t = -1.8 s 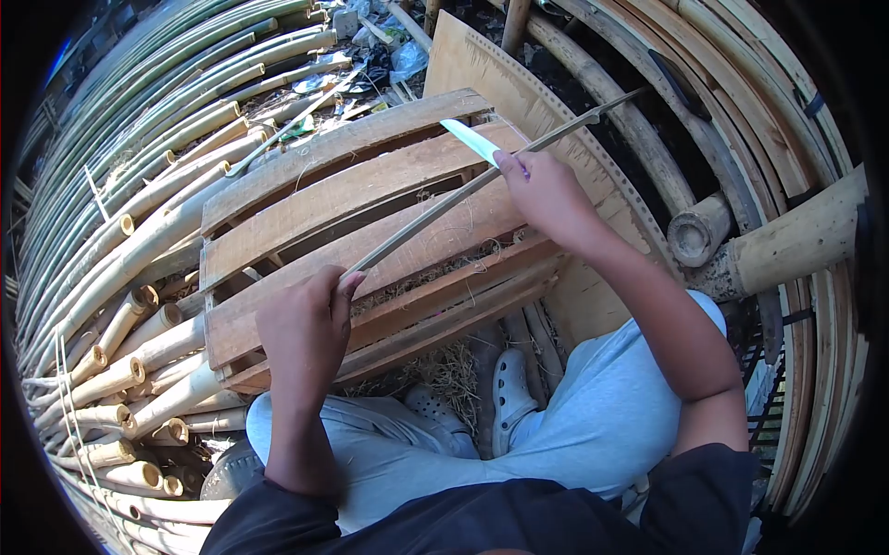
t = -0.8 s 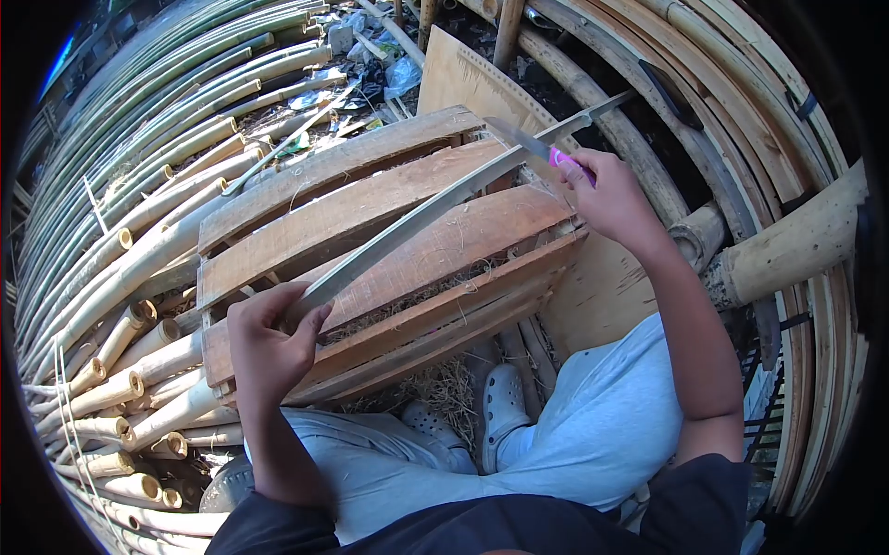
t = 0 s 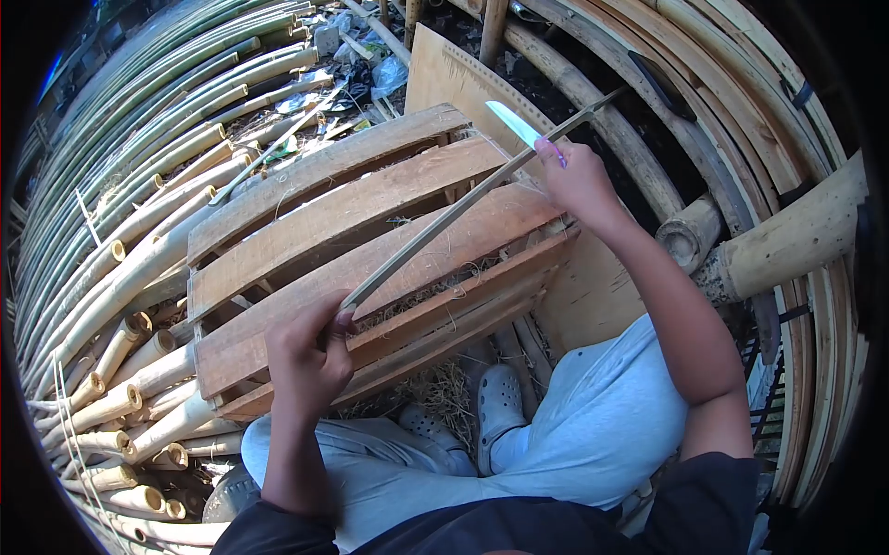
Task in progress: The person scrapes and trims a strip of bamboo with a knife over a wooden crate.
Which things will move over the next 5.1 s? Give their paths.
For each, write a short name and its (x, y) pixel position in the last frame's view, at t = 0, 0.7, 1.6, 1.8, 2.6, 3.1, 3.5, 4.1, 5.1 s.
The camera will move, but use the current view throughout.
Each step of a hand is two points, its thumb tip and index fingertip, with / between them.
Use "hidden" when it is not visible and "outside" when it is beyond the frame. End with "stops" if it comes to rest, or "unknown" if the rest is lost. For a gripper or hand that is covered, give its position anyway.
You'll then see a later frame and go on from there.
long bamboo strip: (475, 196) (469, 200) (466, 200) (465, 203) (448, 204) (466, 192) (482, 173) (479, 177) (454, 202)
knife with purple handle: (532, 137) (509, 157) (477, 176) (479, 179) (517, 233) (489, 227) (586, 156) (468, 165) (522, 143)
left hand: (342, 312)/(350, 293) (344, 310)/(351, 293) (346, 310)/(352, 296) (349, 313)/(355, 300) (340, 301)/(345, 286) (334, 296)/(340, 286) (324, 284)/(330, 290) (325, 298)/(329, 281) (322, 315)/(311, 300)
right hand: (532, 144)/(542, 171) (521, 159)/(531, 188) (485, 185)/(504, 208) (487, 187)/(507, 209) (536, 228)/(545, 227) (516, 214)/(521, 213) (598, 165)/(604, 166) (485, 159)/(495, 177) (526, 145)/(537, 168)

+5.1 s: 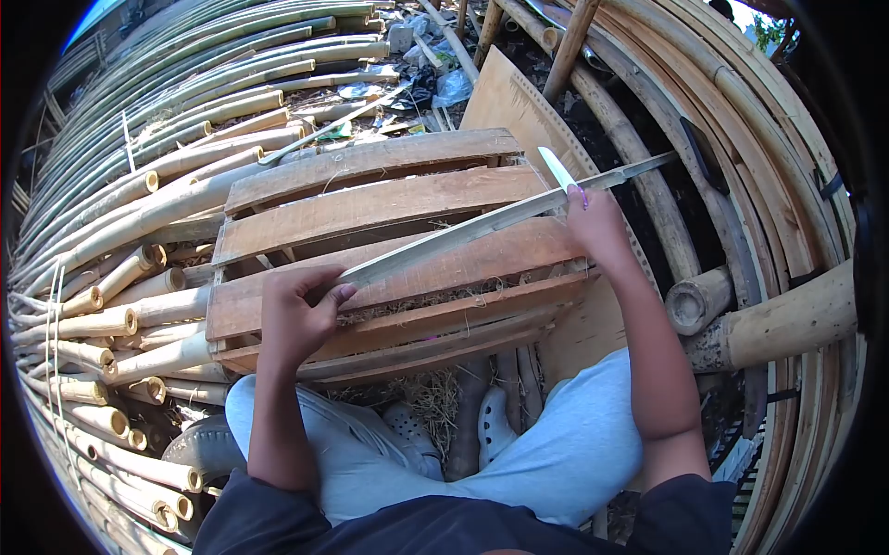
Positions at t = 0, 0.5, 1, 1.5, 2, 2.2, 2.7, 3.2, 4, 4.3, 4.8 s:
long bamboo strip: (497, 219) (495, 223) (492, 209) (479, 219) (474, 221) (473, 226) (475, 243) (474, 241) (468, 237) (460, 239) (454, 236)
knife with purple handle: (567, 182) (571, 180) (532, 185) (539, 191) (546, 185) (503, 205) (555, 194) (546, 190) (561, 201) (569, 195) (596, 192)
left hand: (350, 291)/(344, 274) (347, 294)/(352, 276) (313, 281)/(309, 279) (359, 276)/(349, 265) (362, 273)/(350, 267) (359, 274)/(347, 268) (364, 285)/(350, 272) (364, 284)/(359, 271) (372, 272)/(355, 265) (365, 272)/(349, 264) (360, 269)/(344, 262)
right hand: (571, 184)/(575, 208) (574, 182)/(578, 206) (537, 203)/(546, 188) (554, 196)/(560, 212) (544, 193)/(551, 218) (512, 203)/(523, 229) (558, 197)/(566, 218) (550, 197)/(558, 214) (569, 208)/(564, 237) (570, 203)/(564, 232) (604, 213)/(603, 231)

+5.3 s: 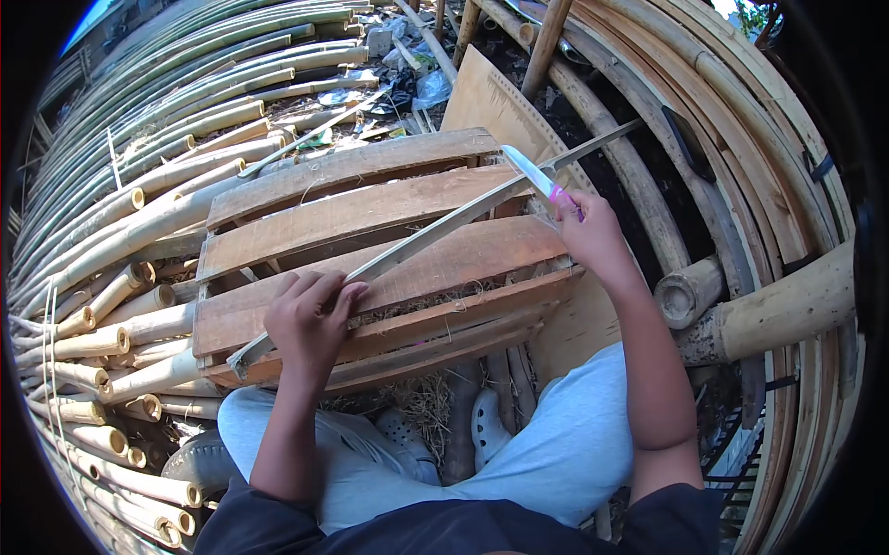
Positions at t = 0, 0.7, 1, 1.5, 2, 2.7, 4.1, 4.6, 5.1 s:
long bamboo strip: (442, 228) (431, 234) (430, 235) (430, 234) (428, 238) (431, 243) (428, 245) (432, 242) (424, 247)
knife with purple handle: (546, 186) (518, 186) (505, 188) (473, 201) (484, 190) (513, 183) (432, 230) (496, 190) (502, 188)
left hand: (360, 282)/(342, 279) (359, 282)/(338, 288) (357, 283)/(338, 288) (358, 283)/(338, 291) (359, 286)/(339, 292) (355, 292)/(335, 300) stops
right hand: (558, 192)/(564, 219) (529, 186)/(531, 216) (518, 183)/(524, 213) (488, 197)/(499, 230) (490, 191)/(505, 216) (518, 188)/(527, 214) (451, 221)/(469, 251) (503, 191)/(513, 219) (500, 195)/(512, 221)

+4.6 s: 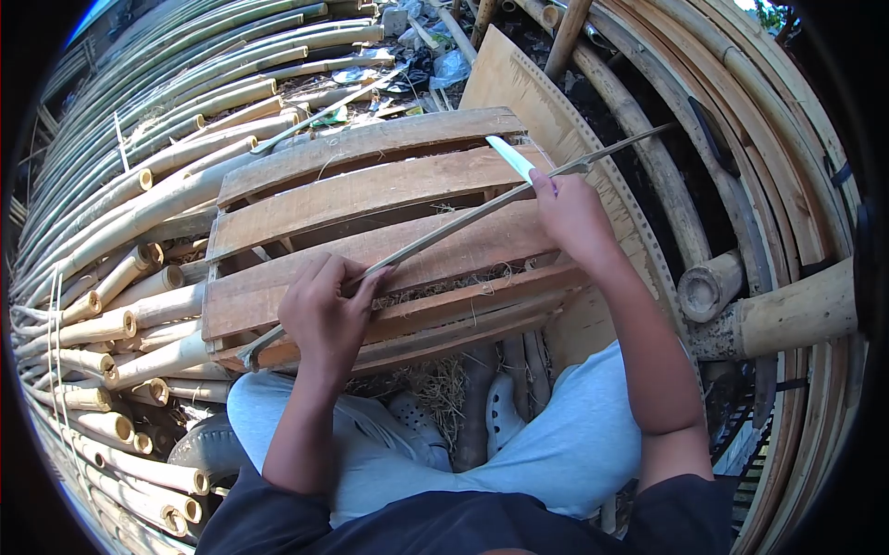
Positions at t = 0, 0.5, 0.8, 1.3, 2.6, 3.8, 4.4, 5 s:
long bamboo strip: (461, 221) (453, 227) (456, 225) (457, 224) (465, 216) (489, 224) (483, 207) (481, 211)
knife with purple handle: (526, 171) (532, 169) (476, 196) (498, 182) (495, 185) (509, 197) (521, 175) (526, 173)
left hand: (379, 269)/(357, 277) (380, 272)/(356, 279) (380, 272)/(355, 278) (381, 271)/(356, 277) (355, 287)/(354, 270) (370, 297)/(358, 290) (360, 274)/(349, 269) (363, 278)/(350, 275)
right hand: (534, 172)/(542, 201) (531, 175)/(541, 203) (490, 199)/(504, 222) (500, 189)/(514, 216) (522, 184)/(520, 182) (537, 193)/(532, 192) (532, 180)/(542, 208) (521, 180)/(532, 214)

